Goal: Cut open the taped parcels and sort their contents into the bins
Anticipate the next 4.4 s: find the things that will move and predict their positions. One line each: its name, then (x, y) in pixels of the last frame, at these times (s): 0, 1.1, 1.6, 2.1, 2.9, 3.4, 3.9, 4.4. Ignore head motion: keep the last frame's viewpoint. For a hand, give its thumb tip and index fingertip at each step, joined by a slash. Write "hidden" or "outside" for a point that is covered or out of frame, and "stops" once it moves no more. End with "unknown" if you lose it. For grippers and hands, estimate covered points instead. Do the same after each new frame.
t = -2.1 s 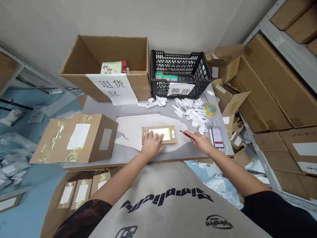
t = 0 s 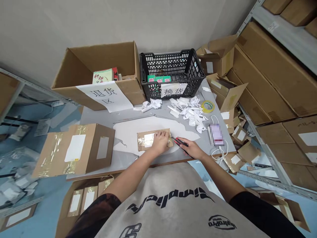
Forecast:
small flat taped cardboard parcel: (155, 139) (155, 138) (155, 139) (155, 139) (155, 138) (154, 139) (158, 132) (156, 140)
red and black utility knife: (181, 143) (182, 149) (182, 145) (182, 145) (189, 147) (169, 128) (174, 138) (175, 139)
left hand: (167, 147)/(168, 137) (168, 146)/(171, 136) (168, 147)/(170, 136) (168, 147)/(171, 137) (167, 150)/(170, 134) (154, 155)/(153, 151) (158, 143)/(147, 129) (151, 151)/(154, 128)
right hand: (180, 146)/(177, 138) (180, 148)/(178, 141) (180, 145)/(178, 138) (179, 146)/(177, 139) (186, 144)/(185, 137) (165, 138)/(167, 126) (167, 137)/(170, 138) (172, 135)/(173, 136)

